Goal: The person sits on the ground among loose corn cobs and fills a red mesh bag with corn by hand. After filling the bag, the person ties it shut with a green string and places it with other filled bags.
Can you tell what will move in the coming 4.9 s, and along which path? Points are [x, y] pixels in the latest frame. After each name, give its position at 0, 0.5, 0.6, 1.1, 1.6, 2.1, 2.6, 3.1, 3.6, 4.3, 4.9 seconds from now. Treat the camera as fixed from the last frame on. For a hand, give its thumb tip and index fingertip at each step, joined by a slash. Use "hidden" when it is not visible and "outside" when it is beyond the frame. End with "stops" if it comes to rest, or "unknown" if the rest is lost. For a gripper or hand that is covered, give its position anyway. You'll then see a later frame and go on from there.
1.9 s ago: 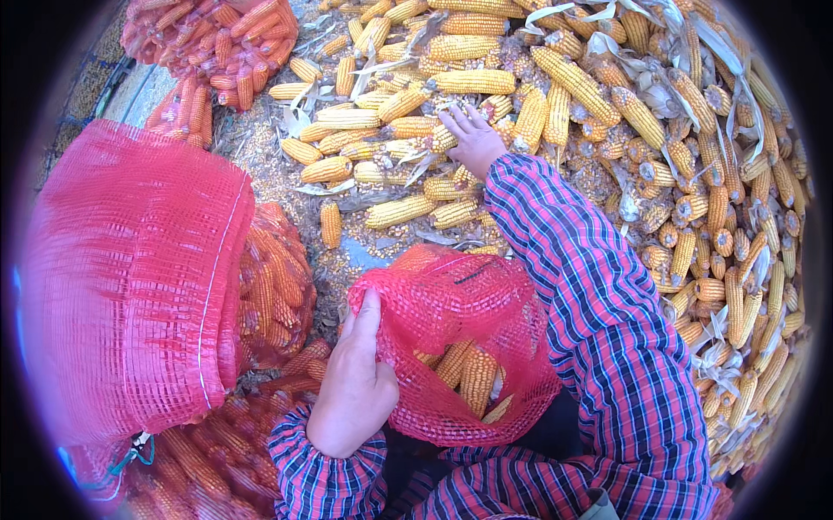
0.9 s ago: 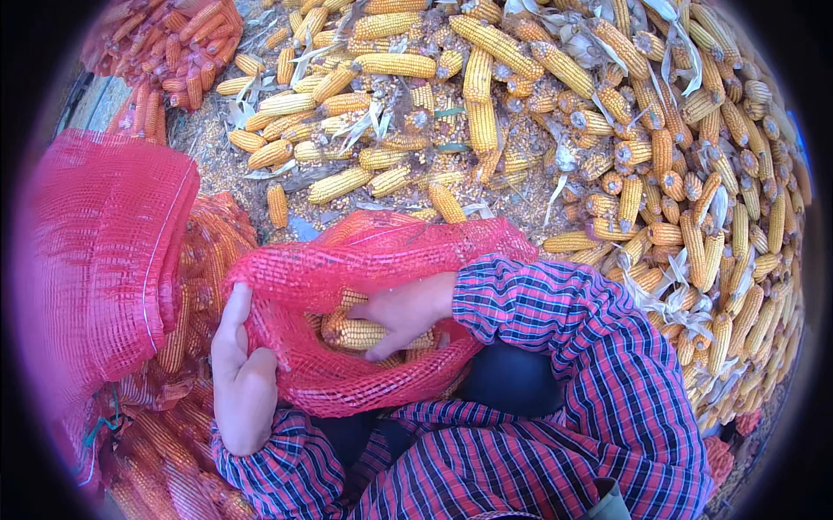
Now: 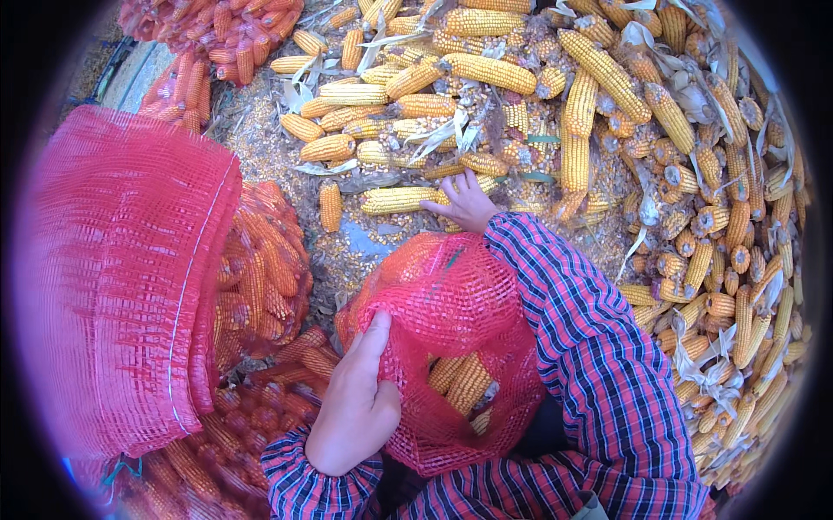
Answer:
red mesh bag with green drawstring: [445, 351] [476, 366] [449, 391] [466, 366] [446, 359] [454, 384] [461, 369] [461, 357] [464, 364] [427, 368] [445, 366]
handful of yellow corn cobs: [462, 190] [570, 192] [477, 353] hidden hidden hidden hidden hidden hidden hidden hidden
yellow corn cob: hidden hidden hidden [461, 186] [455, 186] [478, 350] hidden hidden hidden hidden hidden
short yellow corn cob: hidden hidden hidden hidden hidden hidden [457, 190] [502, 166] [506, 219] [411, 439] hidden
left hand: [377, 386]/[375, 317] [384, 382]/[373, 296] [367, 389]/[358, 291] [367, 424]/[381, 341] [374, 410]/[392, 333] [360, 396]/[355, 300] [356, 433]/[389, 364] [346, 432]/[367, 358] [348, 416]/[356, 329] [275, 420]/[262, 329] [324, 432]/[335, 352]
right hand: [447, 204]/[421, 200] [562, 253]/[530, 107] [488, 433]/[421, 247] [477, 194]/[481, 181] [458, 201]/[473, 181] [508, 392]/[450, 324] [463, 191]/[467, 176] [492, 185]/[504, 156] [499, 242]/[506, 229] [466, 430]/[428, 374] [524, 213]/[525, 197]

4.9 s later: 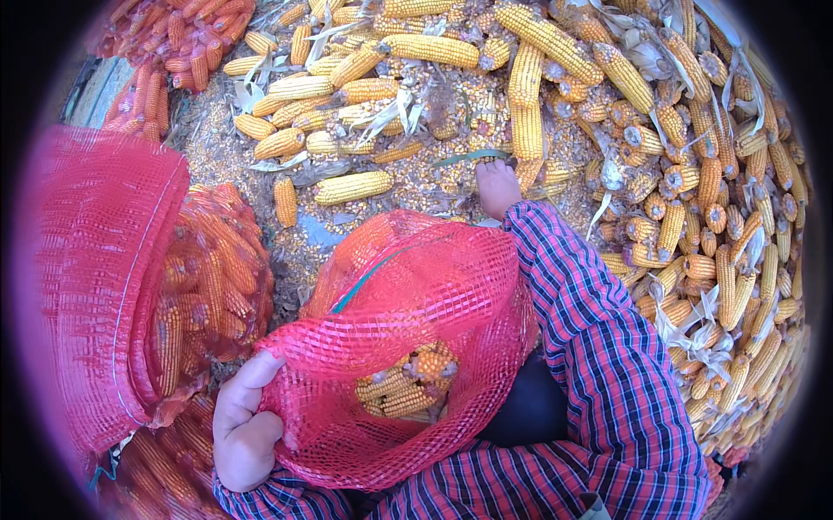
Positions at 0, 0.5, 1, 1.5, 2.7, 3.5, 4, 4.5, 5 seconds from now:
red mesh bag with green drawstring: [397, 348] [405, 349] [393, 366] [421, 357] [382, 378] [397, 372] [395, 340] [394, 358] [393, 351]
pale yellow corn cob: [484, 182] [483, 179] [417, 367] [382, 420] hidden hidden hidden hidden hidden
pair of long yellow corn cobs: [526, 104] [526, 104] [526, 104] [524, 100] [455, 427] [406, 371] stops
corn cob with husk attached: [549, 43] [549, 43] [549, 43] [549, 43] [549, 43] [484, 188] [483, 172] [497, 152] [591, 312]
left hand: [279, 425]/[281, 340] [287, 407]/[284, 316] [265, 397]/[248, 301] [308, 423]/[316, 326] [282, 405]/[260, 302] [259, 439]/[261, 346] [250, 421]/[249, 337] [291, 401]/[267, 318] [297, 346]/[268, 299]
right hand: [482, 191]/[483, 174] [481, 205]/[508, 165] [460, 376]/[445, 314] [502, 86]/[544, 88] [586, 444]/[482, 397] [492, 165]/[489, 156] [501, 195]/[513, 168] [482, 180]/[518, 160] [588, 357]/[544, 263]

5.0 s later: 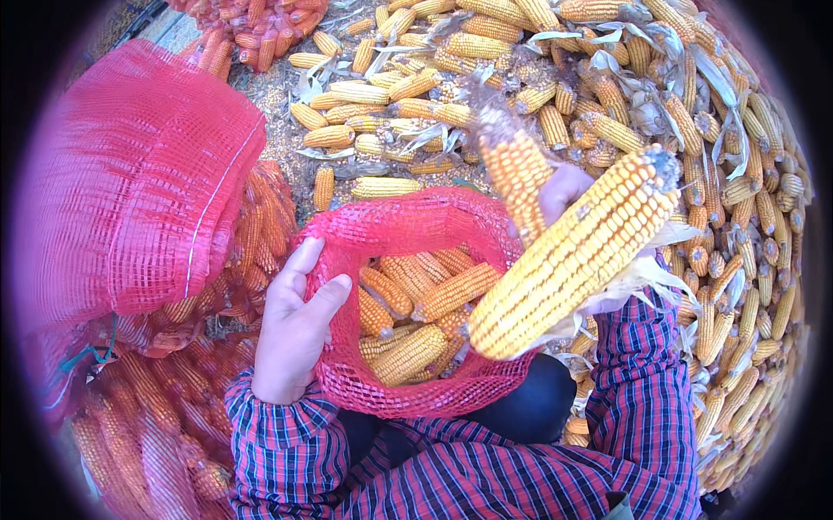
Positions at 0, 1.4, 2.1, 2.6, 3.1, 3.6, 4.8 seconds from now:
red mesh bag with green drawstring: [416, 302] [421, 300] [433, 329] [379, 276] [394, 273] [406, 291] [396, 297]
corn cob with husk attached: [573, 253] [430, 247] stops
left hand: [343, 277]/[318, 243] [290, 302]/[278, 253] [301, 335]/[296, 283] [305, 323]/[292, 275] [325, 318]/[311, 268] [344, 327]/[331, 275] [333, 313]/[322, 269]
right hand: [572, 294]/[544, 233] [503, 314]/[524, 282] [525, 285]/[488, 277] [448, 136]/[462, 113] [428, 172]/[428, 142] [418, 192]/[425, 161] [430, 199]/[442, 161]

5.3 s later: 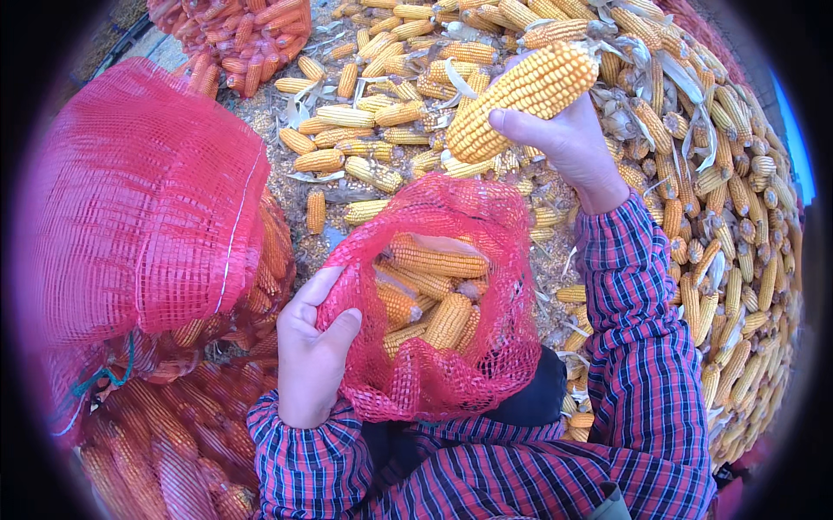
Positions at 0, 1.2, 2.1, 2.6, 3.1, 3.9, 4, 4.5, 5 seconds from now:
red mesh bag with green drawstring: [436, 299] [418, 290] [422, 291] [418, 284] [428, 294] [446, 392] [452, 426] [472, 363] [444, 326]
orange-yellow corn cob: [523, 100] [394, 288] [394, 288] [394, 288] [394, 288] [394, 288] [394, 288] hidden hidden
pale yellow corn cob: hidden [440, 192] [416, 294] [421, 323] [421, 323] hidden hidden hidden hidden
golden corn cob: hidden hidden hidden hidden [527, 132] [461, 390] [461, 390] hidden hidden
left hand: [357, 312]/[346, 266] [347, 334]/[337, 285] [334, 323]/[312, 275] [342, 319]/[323, 274] [343, 305]/[333, 246] [282, 318]/[292, 275] [266, 333]/[272, 296] [341, 354]/[321, 355] [420, 348]/[408, 320]
right hand: [490, 123]/[490, 89] [454, 192]/[441, 180] [487, 200]/[467, 164] [464, 217]/[464, 197] [529, 194]/[534, 148] [577, 392]/[563, 346] [586, 424]/[571, 390] [556, 339]/[559, 296] [507, 293]/[530, 269]

